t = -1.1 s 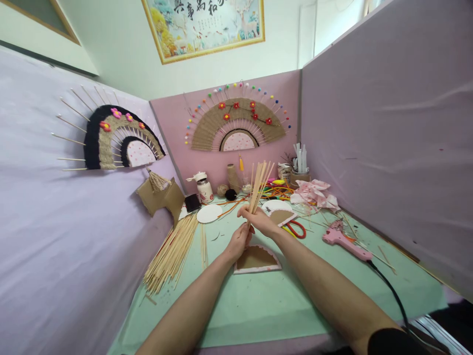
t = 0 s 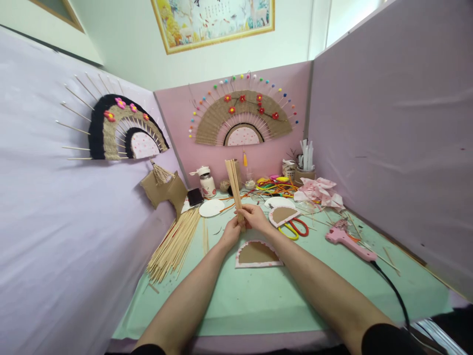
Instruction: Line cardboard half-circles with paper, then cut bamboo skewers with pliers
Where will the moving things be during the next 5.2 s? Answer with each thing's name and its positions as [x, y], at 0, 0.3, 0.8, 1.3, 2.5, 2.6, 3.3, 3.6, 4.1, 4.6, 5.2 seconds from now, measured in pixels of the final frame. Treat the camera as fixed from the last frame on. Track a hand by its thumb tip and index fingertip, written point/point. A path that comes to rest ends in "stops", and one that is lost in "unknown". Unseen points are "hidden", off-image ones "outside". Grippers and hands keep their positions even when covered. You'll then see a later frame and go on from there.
right hand: [239, 209]/[236, 212] [241, 208]/[239, 210] [244, 208]/[242, 209] [242, 209]/[241, 211] [243, 208]/[243, 207] [242, 207]/[242, 208] [244, 206]/[244, 211] stops

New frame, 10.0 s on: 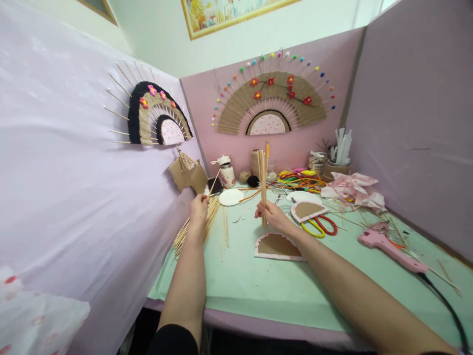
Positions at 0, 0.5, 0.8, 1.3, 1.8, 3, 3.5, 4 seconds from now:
bundle of bamboo skewers: [263, 187] [263, 187] [263, 187] [263, 188] [269, 173] [251, 185] [257, 180] [265, 175]
pair of bamboo skewers: [210, 192] [211, 188] [212, 186] [211, 194] [246, 210] [245, 204] [234, 210] [230, 188]
right hand: [258, 203]/[258, 212] [258, 204]/[258, 212] [258, 204]/[258, 212] [258, 204]/[257, 213] [264, 195]/[267, 205] [252, 207]/[257, 216] [258, 200]/[256, 208] [259, 200]/[260, 198]

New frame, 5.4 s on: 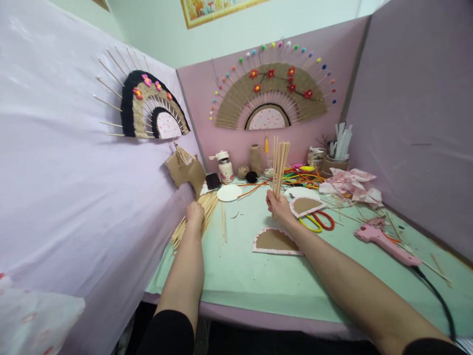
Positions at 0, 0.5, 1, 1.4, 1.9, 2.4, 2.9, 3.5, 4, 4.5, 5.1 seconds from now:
bundle of bamboo skewers: [279, 172] [277, 172] [273, 173] [273, 173] [235, 219] [232, 219] [272, 170] [279, 176] [275, 177] [269, 175] [269, 176]
few bamboo skewers: hidden hidden [204, 192] [213, 195] [239, 199] [242, 199] hidden hidden hidden hidden hidden
right hand: [267, 189]/[269, 199] [266, 190]/[267, 200] [264, 191]/[266, 202] [264, 191]/[266, 202] [259, 206]/[251, 200] [259, 204]/[253, 201] [270, 190]/[271, 196] [263, 191]/[263, 198] [261, 193]/[265, 208] [257, 196]/[266, 208] [257, 196]/[265, 208]

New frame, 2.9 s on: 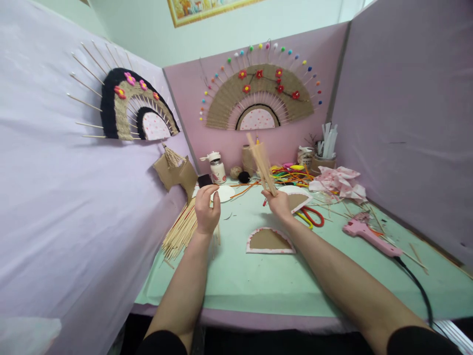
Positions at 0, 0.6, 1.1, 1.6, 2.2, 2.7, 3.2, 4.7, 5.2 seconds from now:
bundle of bamboo skewers: [263, 170] [270, 176] [266, 177] [261, 175] [260, 176] [260, 176] [272, 169] [290, 172] [269, 174]
small bunch of bamboo skewers: hidden hidden hidden hidden hidden [199, 190] [239, 203] [240, 200] [209, 187]
left hand: [217, 192]/[220, 188] [229, 195]/[230, 191] [246, 211]/[247, 203] [195, 213]/[196, 212] [194, 216]/[192, 214] [197, 199]/[200, 201] [243, 205]/[245, 202] [246, 204]/[246, 203] [224, 192]/[226, 193]
right hand: [262, 190]/[263, 196] [255, 192]/[255, 198] [253, 194]/[258, 208] [250, 197]/[259, 208] [249, 197]/[258, 208] [250, 197]/[257, 208] [255, 191]/[256, 199] [262, 183]/[261, 190] [258, 185]/[256, 199]

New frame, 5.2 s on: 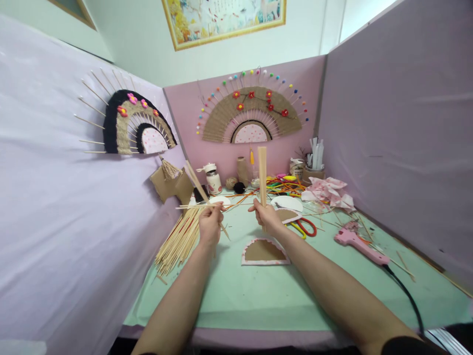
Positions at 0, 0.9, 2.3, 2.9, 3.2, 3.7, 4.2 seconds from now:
bundle of bamboo skewers: [263, 185] [265, 183] [285, 180] [281, 185] [278, 187] [275, 188] [289, 183]
small bunch of bamboo skewers: [205, 199] [228, 214] [237, 236] [242, 231] [242, 235] [218, 218] [202, 200]
left hand: [220, 204]/[222, 205] [232, 209]/[239, 207] [244, 220]/[253, 219] [247, 225]/[249, 217] [248, 227]/[252, 228] [237, 213]/[236, 214] [212, 203]/[215, 209]
right hand: [252, 197]/[252, 210] [252, 200]/[252, 207] [255, 196]/[262, 202] [254, 199]/[259, 204] [253, 201]/[259, 206] [252, 201]/[255, 206] [261, 192]/[267, 200]

